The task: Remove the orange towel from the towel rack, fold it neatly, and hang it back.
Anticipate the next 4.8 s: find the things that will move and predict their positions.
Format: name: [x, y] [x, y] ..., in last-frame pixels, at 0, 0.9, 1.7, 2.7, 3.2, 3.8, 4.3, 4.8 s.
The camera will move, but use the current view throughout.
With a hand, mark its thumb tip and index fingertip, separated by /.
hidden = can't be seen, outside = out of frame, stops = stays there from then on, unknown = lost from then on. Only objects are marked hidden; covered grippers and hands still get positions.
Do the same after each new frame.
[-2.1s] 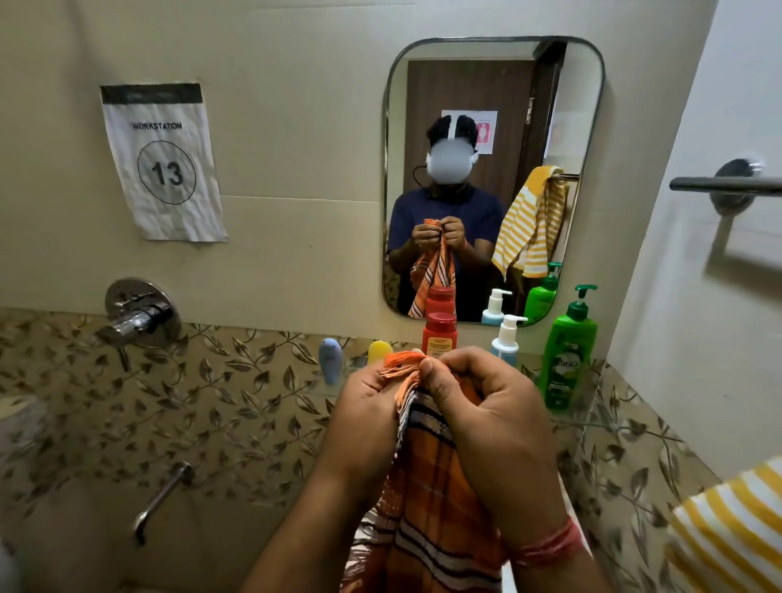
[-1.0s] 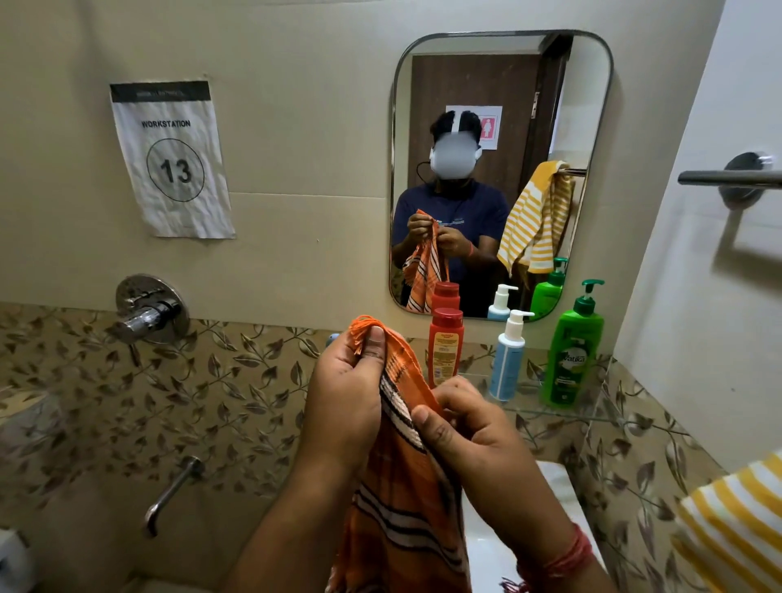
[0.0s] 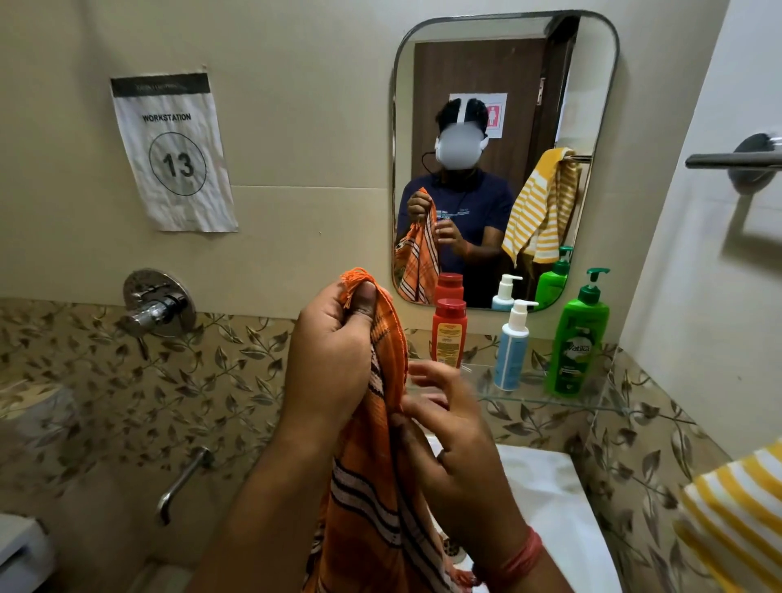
orange plaid towel: [369, 471] [352, 476] [358, 467] [355, 475] [391, 505] [445, 521] [417, 507] [362, 499]
left hand: [364, 278]/[382, 304] [348, 286]/[368, 306] [319, 270]/[341, 296] [295, 270]/[316, 280] [336, 308]/[340, 316] [457, 405]/[446, 393] [396, 332]/[397, 339] [338, 307]/[340, 314]
right hand: [399, 412]/[383, 401] [373, 439]/[355, 433] [408, 497]/[387, 495] [408, 502]/[419, 502] [462, 413]/[459, 422] [453, 396]/[451, 400] [448, 441]/[444, 441] [415, 495]/[407, 495]

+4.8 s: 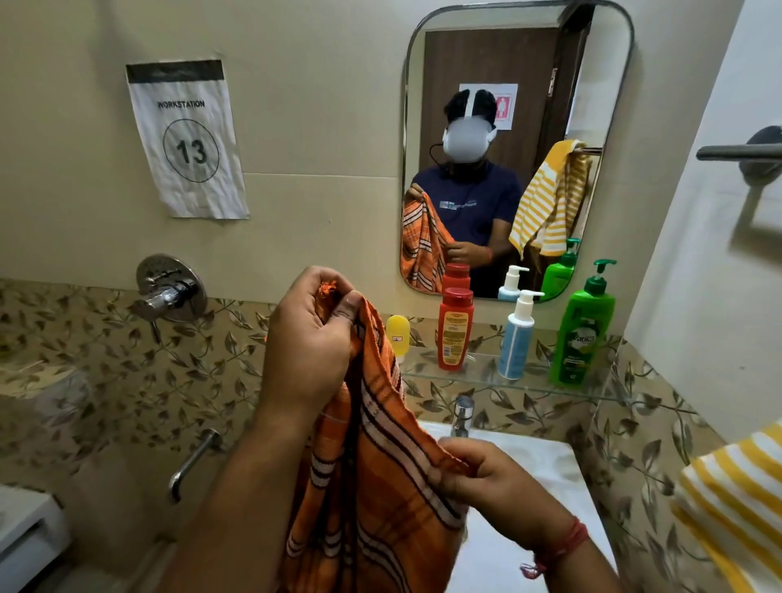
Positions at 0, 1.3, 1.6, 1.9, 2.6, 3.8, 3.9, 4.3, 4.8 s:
orange plaid towel: [373, 471] [367, 490] [361, 505] [356, 496] [368, 494] [371, 490] [372, 489] [377, 491] [380, 495]
left hand: [352, 289]/[354, 295] [249, 280]/[244, 282] [268, 288]/[264, 290] [252, 288]/[250, 288] [256, 309]/[254, 309] [260, 296]/[258, 297] [258, 296]/[255, 297] [241, 304]/[236, 305] [247, 310]/[243, 310]
right hand: [423, 471]/[414, 470] [489, 514]/[495, 488] [449, 514]/[438, 502] [459, 534]/[465, 537] [510, 472]/[517, 467] [507, 466]/[492, 468] [509, 473]/[501, 469] [545, 474]/[533, 472] [532, 489]/[516, 495]

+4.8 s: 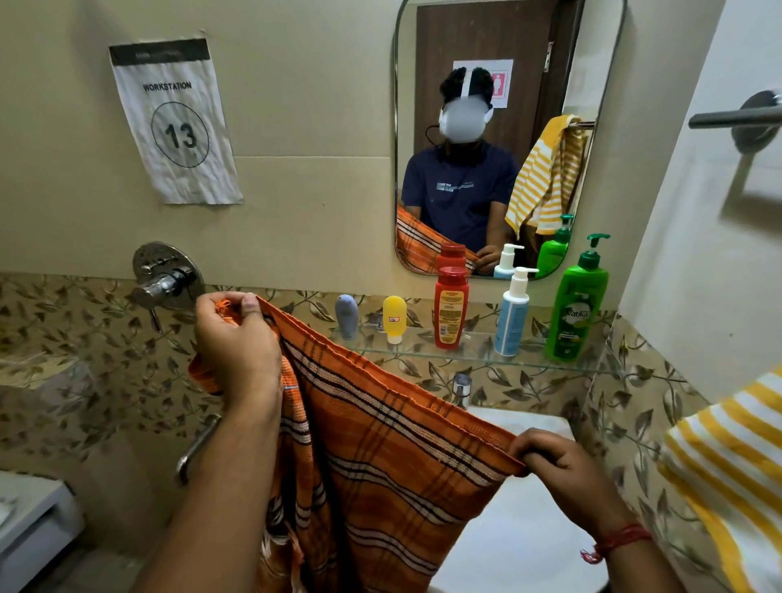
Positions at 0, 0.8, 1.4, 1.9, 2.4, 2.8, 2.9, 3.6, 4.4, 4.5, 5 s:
orange plaid towel: [379, 465] [402, 479] [428, 471] [411, 454] [428, 447] [439, 432] [441, 427] [447, 444] [390, 492] [382, 499] [370, 531]
left hand: [243, 290]/[239, 290] [320, 274]/[309, 279] [434, 286]/[444, 296] [441, 337]/[436, 327] [433, 332]/[437, 333] [437, 321]/[451, 327] [436, 319]/[453, 324] [447, 335]/[466, 336] [292, 330]/[299, 324] [274, 337]/[281, 329] [235, 370]/[246, 364]
right hand: [526, 457]/[510, 462] [529, 403]/[519, 392] [432, 366]/[429, 362] [445, 366]/[443, 364] [441, 337]/[437, 336] [446, 324]/[451, 329] [447, 324]/[454, 327] [460, 324]/[467, 328] [443, 513]/[457, 529] [454, 530]/[457, 543] [514, 531]/[538, 523]

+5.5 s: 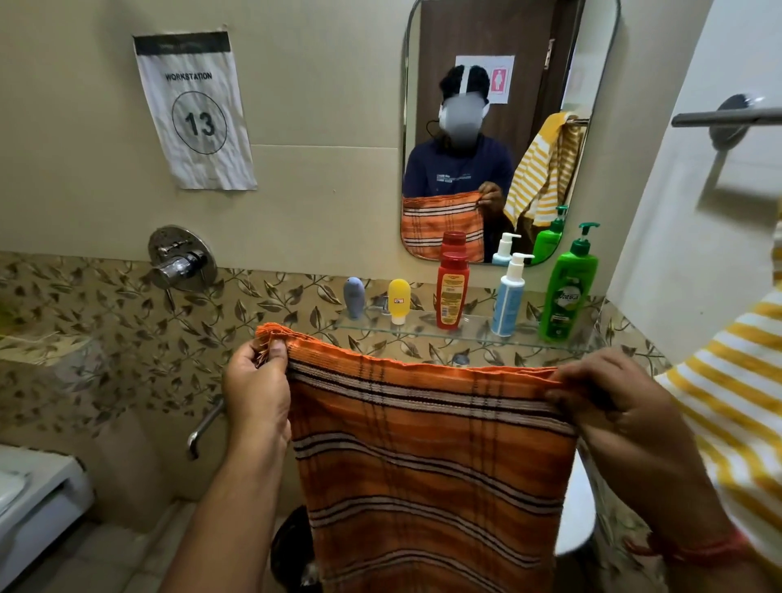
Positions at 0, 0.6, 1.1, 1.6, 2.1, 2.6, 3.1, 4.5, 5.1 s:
orange plaid towel: [428, 471] [427, 475] [460, 476] [424, 486] [431, 474] [442, 452] [471, 457] [430, 419] [423, 410]
left hand: [279, 340]/[282, 329] [299, 341]/[295, 325] [303, 362]/[313, 362] [356, 365]/[383, 364] [384, 345]/[404, 338] [326, 344]/[347, 334] [415, 343]/[441, 342] [396, 329]/[402, 323] [395, 319]/[398, 315]
right hand: [553, 393]/[552, 385] [573, 394]/[569, 380] [603, 382]/[593, 369] [523, 427]/[500, 397] [468, 375]/[464, 374] [612, 342]/[604, 349] [437, 358]/[438, 349] [462, 396]/[457, 376] [480, 395]/[456, 389]

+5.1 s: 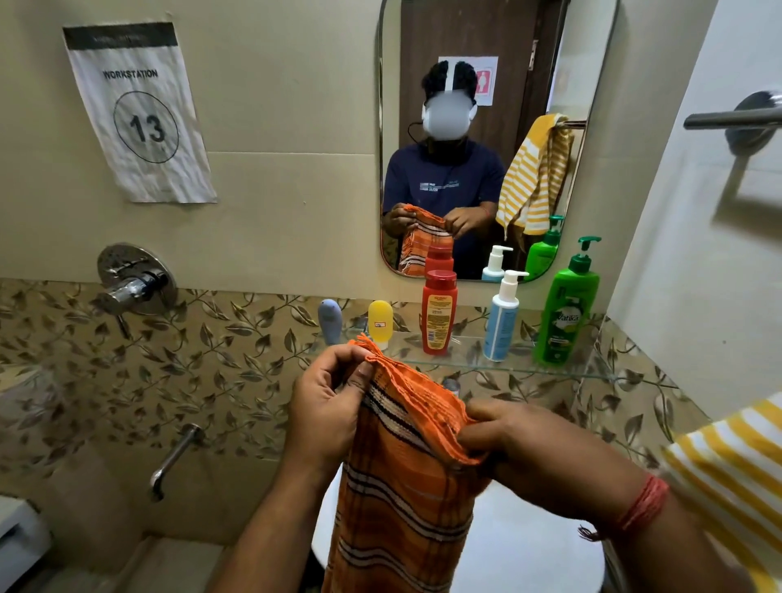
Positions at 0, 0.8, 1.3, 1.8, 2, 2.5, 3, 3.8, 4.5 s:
orange plaid towel: [403, 483] [439, 460] [451, 441] [439, 418] [448, 394] [451, 434] [459, 460] [440, 402] [415, 363]
left hand: [368, 364]/[372, 359] [342, 345]/[350, 341] [363, 322]/[353, 284] [422, 333]/[412, 307] [420, 386]/[422, 342] [420, 362]/[414, 333] [419, 345]/[384, 298] [390, 312]/[342, 252] [413, 307]/[402, 265]
right hand: [473, 460]/[444, 452] [482, 389]/[478, 364] [534, 335]/[551, 290] [483, 368]/[484, 329] [492, 315]/[495, 282] [499, 321]/[495, 297] [504, 339]/[520, 316] [495, 314]/[510, 273] [387, 414]/[382, 402]

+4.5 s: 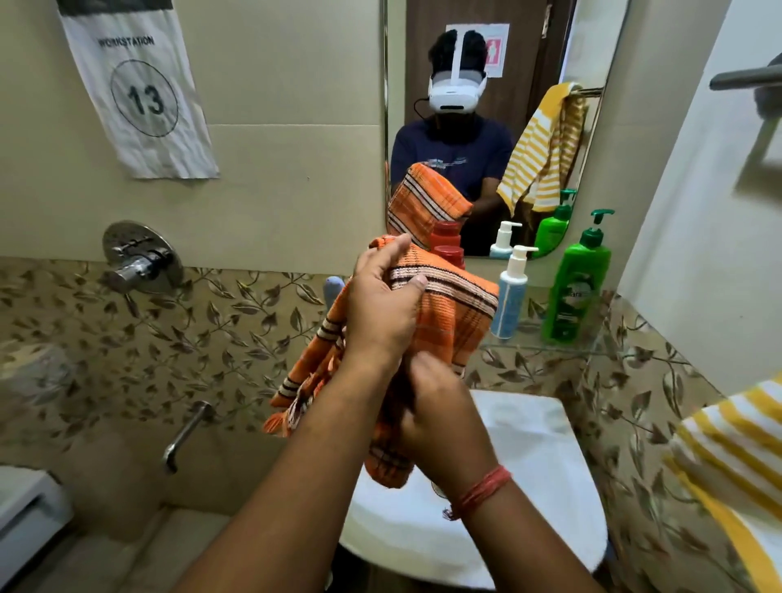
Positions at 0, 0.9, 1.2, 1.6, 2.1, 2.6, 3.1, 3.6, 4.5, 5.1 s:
orange plaid towel: [422, 336] [386, 334] [385, 338] [384, 334] [398, 340] [403, 344] [409, 356] [437, 400] [456, 325] [683, 227]
left hand: [419, 279]/[408, 236] [359, 254]/[333, 209] [356, 253]/[326, 210] [355, 248]/[324, 205] [370, 250]/[340, 206] [358, 251]/[327, 210] [376, 266]/[363, 217] [363, 297]/[363, 244] [409, 205]/[409, 169] [628, 52]/[637, 9]
right hand: [394, 386]/[388, 375] [378, 484]/[364, 485] [389, 441]/[387, 406] [432, 444]/[425, 431] [440, 405]/[445, 407] [467, 442]/[466, 428] [490, 331]/[480, 333] [494, 304]/[481, 283] [530, 233]/[551, 180] outside

